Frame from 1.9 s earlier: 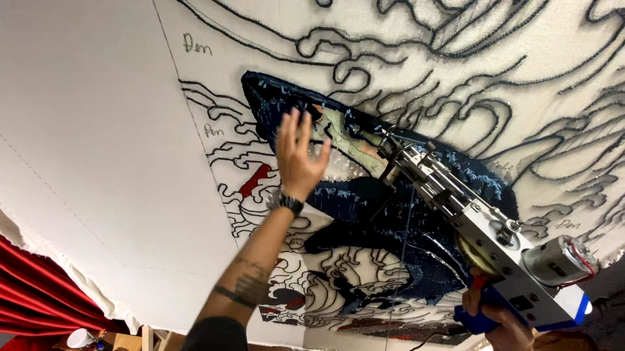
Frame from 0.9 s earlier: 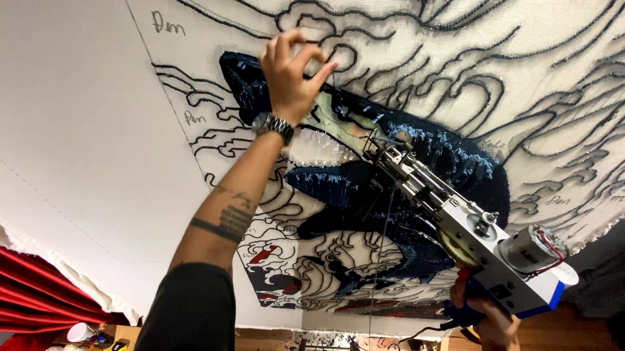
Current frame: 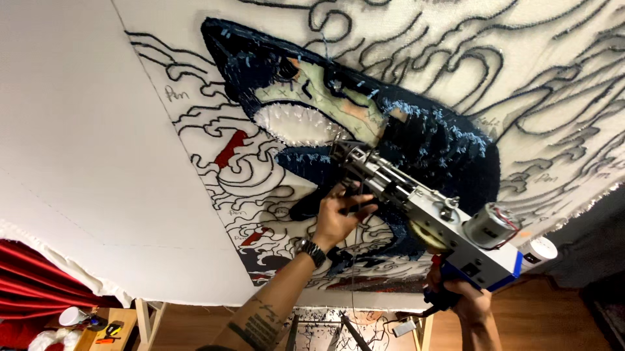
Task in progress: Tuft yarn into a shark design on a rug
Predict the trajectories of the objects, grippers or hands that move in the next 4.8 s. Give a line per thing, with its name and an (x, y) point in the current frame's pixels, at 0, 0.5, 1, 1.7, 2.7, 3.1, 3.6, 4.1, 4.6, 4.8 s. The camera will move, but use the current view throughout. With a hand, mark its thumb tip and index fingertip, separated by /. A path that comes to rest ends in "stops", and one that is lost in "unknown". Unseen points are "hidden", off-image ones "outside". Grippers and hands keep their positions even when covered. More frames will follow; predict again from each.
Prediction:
silver and blue tufting gun: (435, 222) (422, 225) (414, 226) (408, 237) (420, 237) (428, 232) (418, 233) (427, 234) stops
left hand: (373, 210)/(371, 198) (353, 225)/(334, 243) (347, 218)/(324, 230) (338, 222)/(325, 215) (368, 217)/(366, 217) (371, 219)/(355, 208) (356, 206)/(356, 202) (365, 208)/(364, 203) (369, 208)/(368, 204) (370, 210)/(367, 208)
right hand: (449, 285)/(441, 262) (442, 282)/(436, 257) (432, 281)/(425, 268) (408, 285)/(404, 267) (425, 288)/(425, 284) (436, 286)/(423, 268) (422, 283)/(414, 271) (430, 286)/(428, 277) stops

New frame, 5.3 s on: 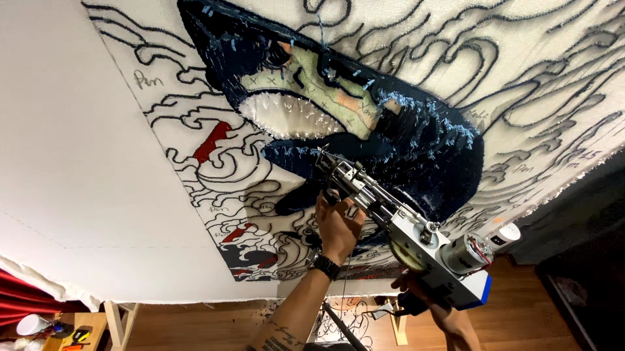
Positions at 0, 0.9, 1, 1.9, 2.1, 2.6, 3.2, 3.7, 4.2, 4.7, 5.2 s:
silver and blue tufting gun: (410, 232) (425, 232) (425, 229) (420, 215) (415, 210) (385, 199) (377, 195) (373, 195) (412, 212) (415, 222) (411, 214)
left hand: (362, 210)/(353, 208) (380, 214)/(373, 208) (380, 210)/(375, 206) (376, 197)/(370, 193) (377, 194)/(370, 189) (367, 178)/(357, 174) (355, 165)/(350, 166) (355, 171)/(350, 163) (378, 187)/(371, 190) (373, 198)/(376, 200) (372, 188)/(376, 194)
right hand: (410, 280)/(407, 283) (417, 289)/(413, 269) (414, 289)/(416, 276) (409, 266)/(414, 253) (405, 262)/(415, 248) (384, 251)/(390, 252) (388, 240)/(389, 228) (377, 241)/(381, 232) (405, 261)/(409, 253) (407, 273)/(405, 256) (402, 265)/(405, 253)

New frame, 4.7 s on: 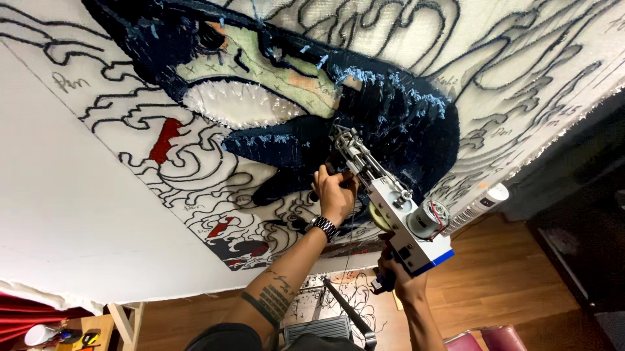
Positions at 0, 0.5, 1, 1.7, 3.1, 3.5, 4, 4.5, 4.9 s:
silver and blue tufting gun: (391, 205) (386, 196) (383, 204) (356, 194) (367, 182) (346, 183) (356, 180) (350, 179) (352, 177)
left hand: (347, 183)/(351, 184) (345, 173)/(350, 178) (351, 179)/(352, 179) (322, 168)/(328, 171) (326, 152)/(317, 146) (320, 148)/(313, 144) (323, 148)/(313, 133) (323, 149)/(314, 128) (322, 145)/(314, 123)
right hand: (384, 259)/(381, 241) (379, 250)/(382, 238) (378, 258)/(383, 258) (354, 255)/(360, 257) (351, 232)/(353, 235) (346, 238)/(351, 224) (339, 237)/(343, 241) (339, 233)/(349, 217) (340, 231)/(352, 214)

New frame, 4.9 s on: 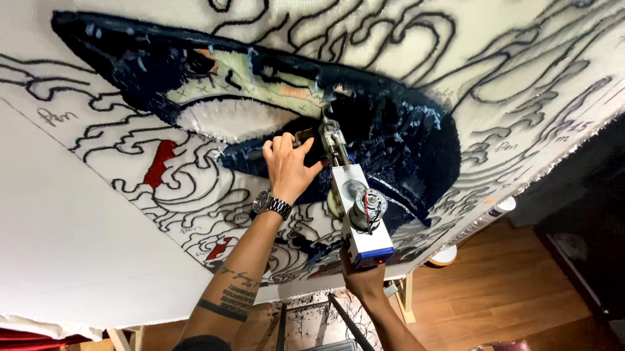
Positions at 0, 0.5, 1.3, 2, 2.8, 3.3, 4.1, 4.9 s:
silver and blue tufting gun: (353, 193) (374, 199) (402, 234) (396, 232) (382, 216) (369, 206) (368, 197) (361, 193)
left hand: (321, 162)/(311, 140) (339, 169)/(337, 171) (354, 200)/(349, 201) (367, 202)/(359, 210) (355, 191)/(350, 189) (343, 186)/(340, 184) (326, 180)/(322, 163) (335, 164)/(319, 154)
right hand: (342, 249)/(354, 232) (360, 255)/(365, 249) (393, 302)/(389, 273) (389, 299)/(391, 282) (377, 275)/(384, 265) (389, 255)/(387, 245) (355, 256)/(357, 250) (349, 255)/(353, 250)

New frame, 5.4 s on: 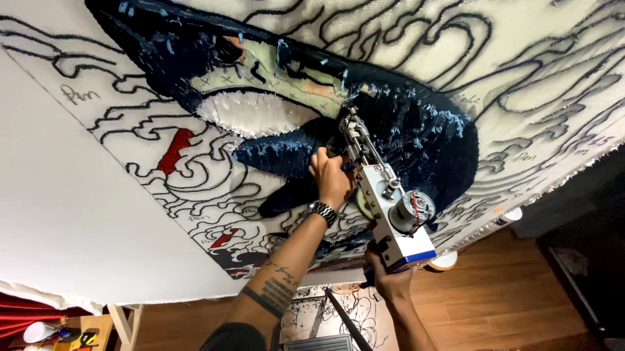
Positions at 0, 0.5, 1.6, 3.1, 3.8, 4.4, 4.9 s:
silver and blue tufting gun: (383, 193) (415, 213) (410, 219) (383, 195) (380, 188) (389, 189) (409, 212)
left hand: (339, 167)/(346, 171) (377, 194)/(375, 193) (374, 199)/(371, 201) (346, 173)/(333, 161) (353, 168)/(332, 151) (357, 171)/(346, 154) (374, 188)/(350, 195)
right hand: (369, 254)/(374, 246) (410, 283)/(409, 254) (406, 289)/(400, 261) (366, 250)/(367, 250) (367, 248)/(379, 242) (375, 250)/(380, 243) (398, 279)/(397, 256)

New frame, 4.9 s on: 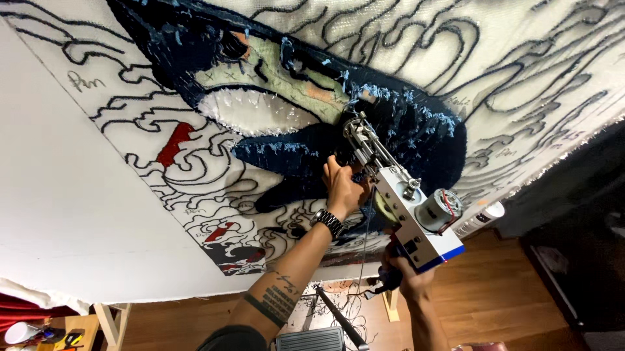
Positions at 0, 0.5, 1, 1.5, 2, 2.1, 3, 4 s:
silver and blue tufting gun: (400, 197) (426, 217) (404, 208) (394, 202) (377, 190) (380, 190) (372, 183) (382, 175)
left hand: (368, 177)/(345, 183) (384, 189)/(380, 188) (370, 194)/(368, 193) (367, 190)/(364, 189) (346, 174)/(342, 172) (344, 171)/(338, 161) (350, 166)/(336, 152) (358, 161)/(350, 148)
right hand: (391, 258)/(390, 238) (412, 286)/(403, 256) (401, 278)/(396, 253) (391, 267)/(390, 242) (362, 239)/(367, 245) (360, 234)/(366, 247) (357, 234)/(360, 233) (364, 236)/(372, 240)

